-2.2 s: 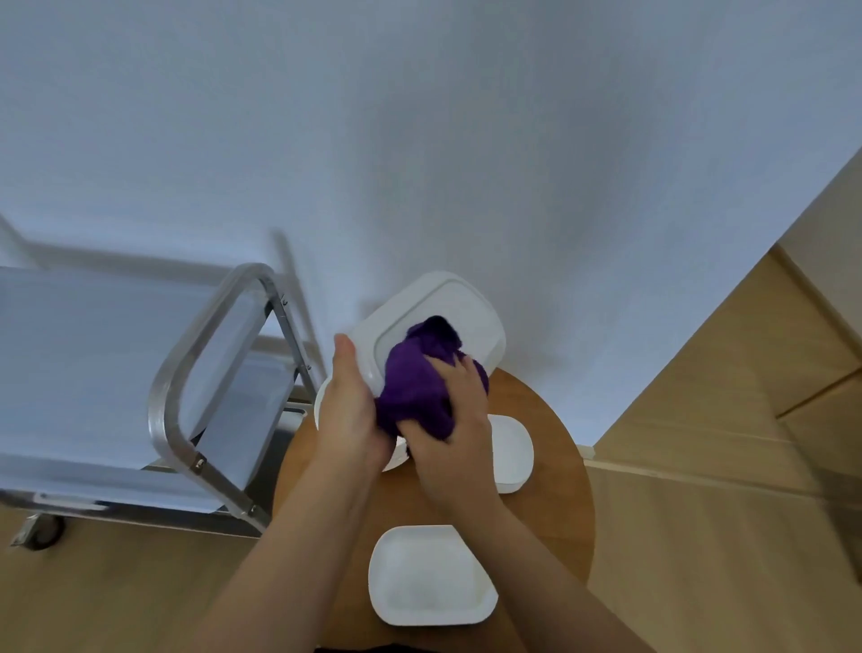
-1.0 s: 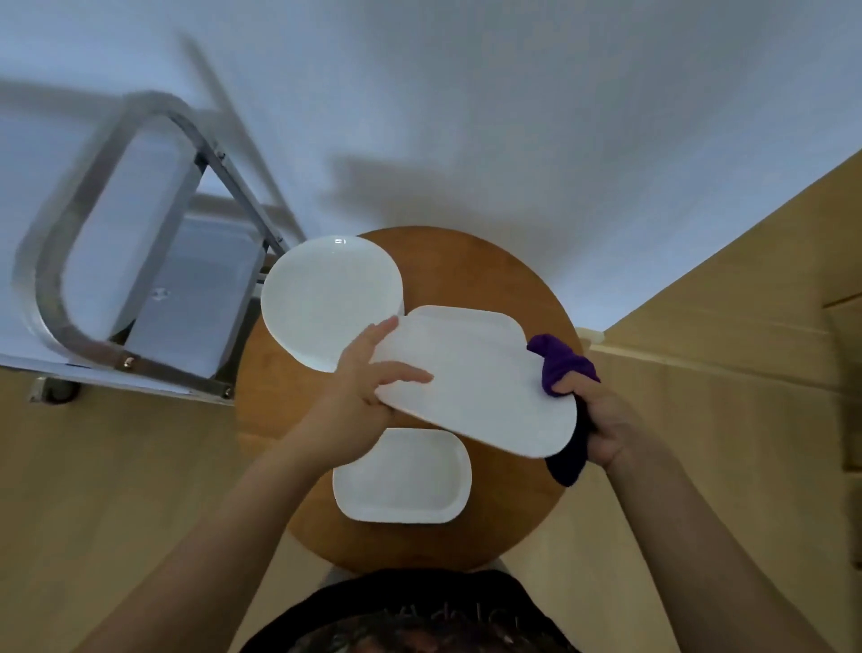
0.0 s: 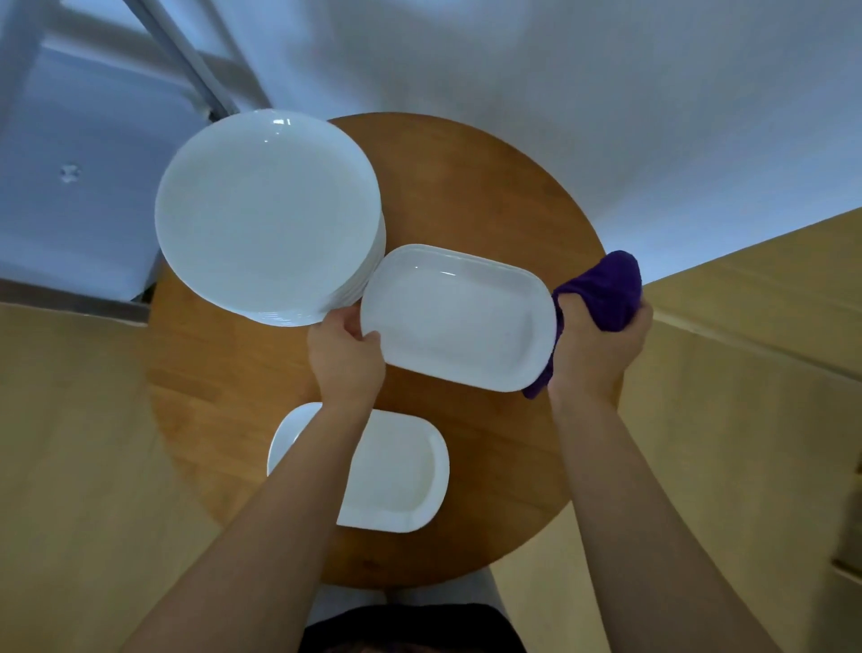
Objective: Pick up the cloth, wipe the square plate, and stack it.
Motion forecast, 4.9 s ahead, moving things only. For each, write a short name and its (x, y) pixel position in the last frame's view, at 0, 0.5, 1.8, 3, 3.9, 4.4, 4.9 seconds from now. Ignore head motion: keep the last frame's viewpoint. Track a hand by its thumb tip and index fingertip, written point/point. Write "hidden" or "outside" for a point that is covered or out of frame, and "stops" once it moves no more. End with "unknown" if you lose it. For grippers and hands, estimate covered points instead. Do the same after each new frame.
purple cloth: (602, 294) (524, 390) (301, 414) (327, 464) hidden hidden hidden
white rectangular plate: (458, 318) (439, 335) stops
white rectangular plate: (374, 469) (374, 469) (339, 442) (140, 368) hidden hidden hidden
left hand: (369, 327)/(364, 312) (321, 383)/(312, 378) (199, 379)/(261, 403) outside unknown
right hand: (562, 293)/(611, 279) (467, 405)/(546, 362) (208, 476)/(250, 397) (308, 584)/(280, 452) unknown

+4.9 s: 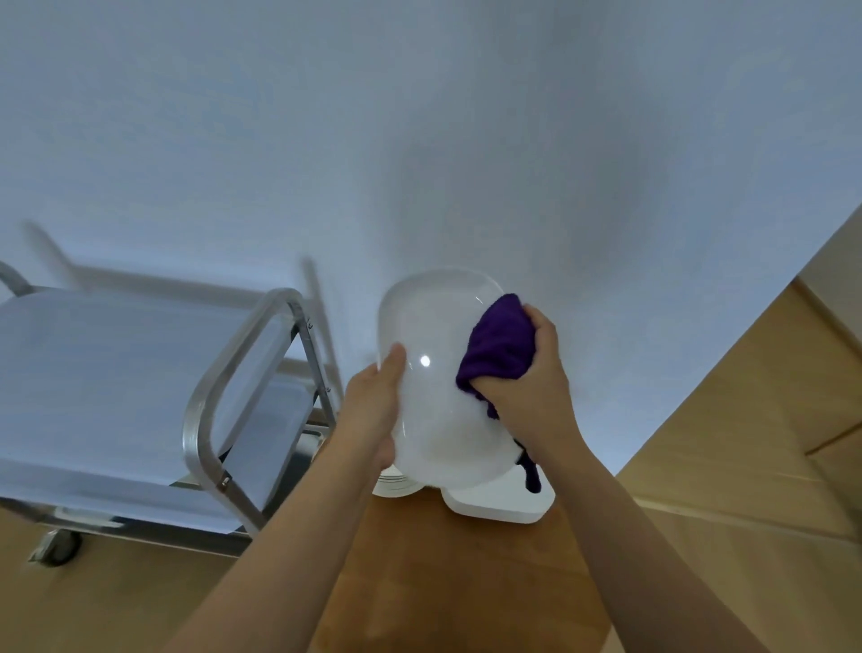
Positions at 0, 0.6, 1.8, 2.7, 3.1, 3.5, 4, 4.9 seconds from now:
purple cloth: (498, 345) (528, 372) (477, 431) (445, 381) (491, 335) (435, 336) (522, 416) (589, 471)
white rectangular plate: (444, 377) (432, 370) (421, 375) (435, 486) (440, 413) (425, 403) (427, 359) (541, 387)
left hand: (398, 336)/(413, 351) (352, 322)/(387, 322) (332, 318)/(364, 326) (435, 470)/(465, 435) (441, 426)/(451, 383) (390, 313)/(440, 332) (367, 311)/(411, 318) (489, 344)/(511, 363)
right hand: (463, 375)/(516, 299) (496, 384)/(538, 326) (470, 442)/(472, 407) (427, 429)/(421, 346) (462, 338)/(485, 297) (388, 345)/(414, 291) (487, 421)/(502, 391) (581, 422)/(575, 417)

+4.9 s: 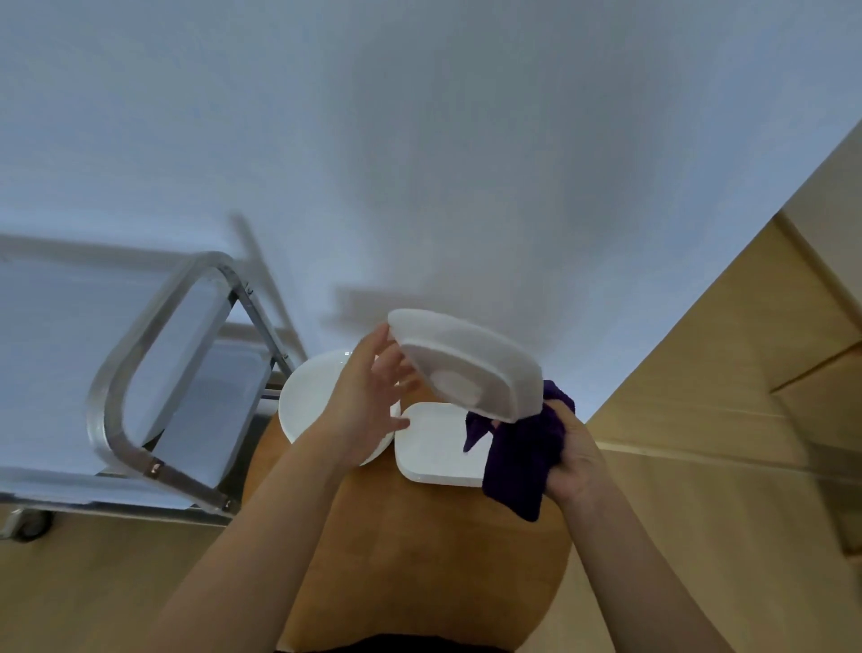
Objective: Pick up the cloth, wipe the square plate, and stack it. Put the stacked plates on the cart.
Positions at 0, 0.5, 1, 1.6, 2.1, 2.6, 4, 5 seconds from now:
purple cloth: (523, 451) (570, 440) (548, 458) (504, 450) (504, 488) (459, 535) (471, 535) (471, 535)
white rectangular plate: (466, 364) (475, 412) (475, 450) (455, 430) (452, 431) hidden hidden hidden
stack of white rectangular plates: (442, 447) (442, 447) (442, 447) (442, 447) (442, 447) (442, 447) (466, 444) outside
left hand: (398, 320)/(435, 337) (432, 444)/(431, 416) (432, 454)/(428, 446) (439, 451)/(396, 424) (415, 477)/(394, 455) (411, 450)/(402, 444) (398, 432)/(423, 434) outside
right hand: (516, 398)/(511, 392) (554, 432)/(555, 407) (528, 447)/(537, 427) (481, 444)/(512, 419) (476, 503)/(499, 453) (458, 578)/(436, 518) (513, 407)/(504, 416) (71, 599)/(51, 623)

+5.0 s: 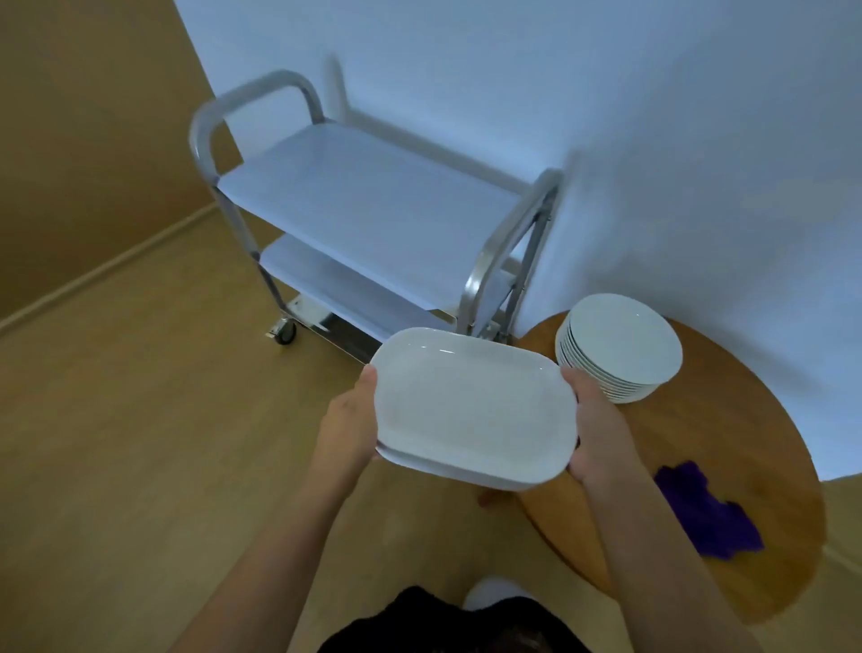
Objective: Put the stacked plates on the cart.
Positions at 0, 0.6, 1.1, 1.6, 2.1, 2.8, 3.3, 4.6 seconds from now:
stack of white rectangular plates: (473, 408) (346, 198) (326, 133) (304, 123) (313, 141) (312, 150) (312, 150) hidden
left hand: (375, 362)/(396, 385) (275, 190)/(298, 222) (271, 131)/(283, 152) (272, 117)/(285, 135) (283, 135)/(294, 151) (312, 130)/(315, 133) (402, 181)/(414, 183) (592, 337)/(556, 347)
right hand: (549, 369)/(537, 377) (420, 190)/(410, 204) (390, 134)/(382, 144) (360, 136)/(351, 136) (360, 146)/(351, 144) (371, 158)/(382, 165) (420, 206)/(441, 204) (648, 349)/(658, 345)

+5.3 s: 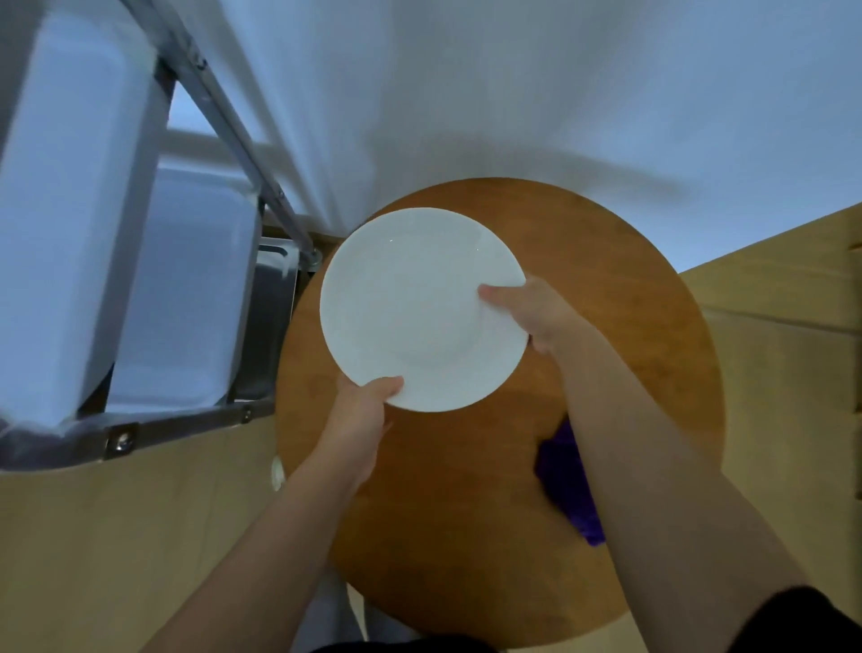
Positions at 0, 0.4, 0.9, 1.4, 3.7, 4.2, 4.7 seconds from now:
stack of round white plates: (424, 310) (422, 350) (423, 349) (426, 355) (421, 355) (421, 360) (425, 379)
left hand: (398, 382)/(369, 357) (354, 338)/(350, 330) (357, 336)/(344, 330) (351, 331)/(346, 323) (328, 296)/(356, 294) (331, 307)/(352, 303) (317, 337)/(351, 330)
right hand: (475, 285)/(480, 280) (472, 381)/(487, 377) (504, 296)/(476, 300) (499, 304)/(482, 303) unknown

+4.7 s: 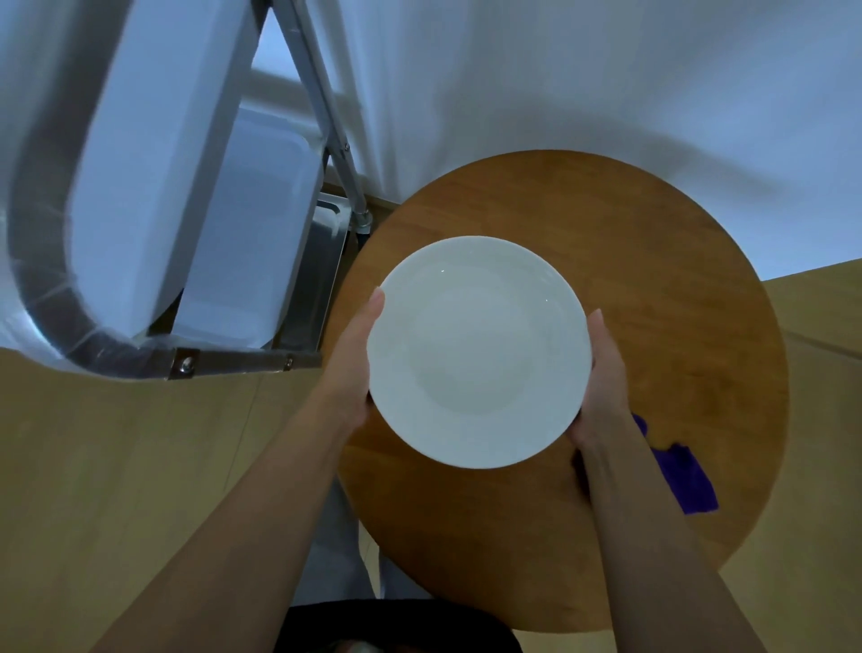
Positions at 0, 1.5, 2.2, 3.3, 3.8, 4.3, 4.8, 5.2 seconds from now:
stack of round white plates: (478, 351) outside outside outside outside outside outside outside
right hand: (590, 314)/(534, 309) outside outside outside outside outside outside outside

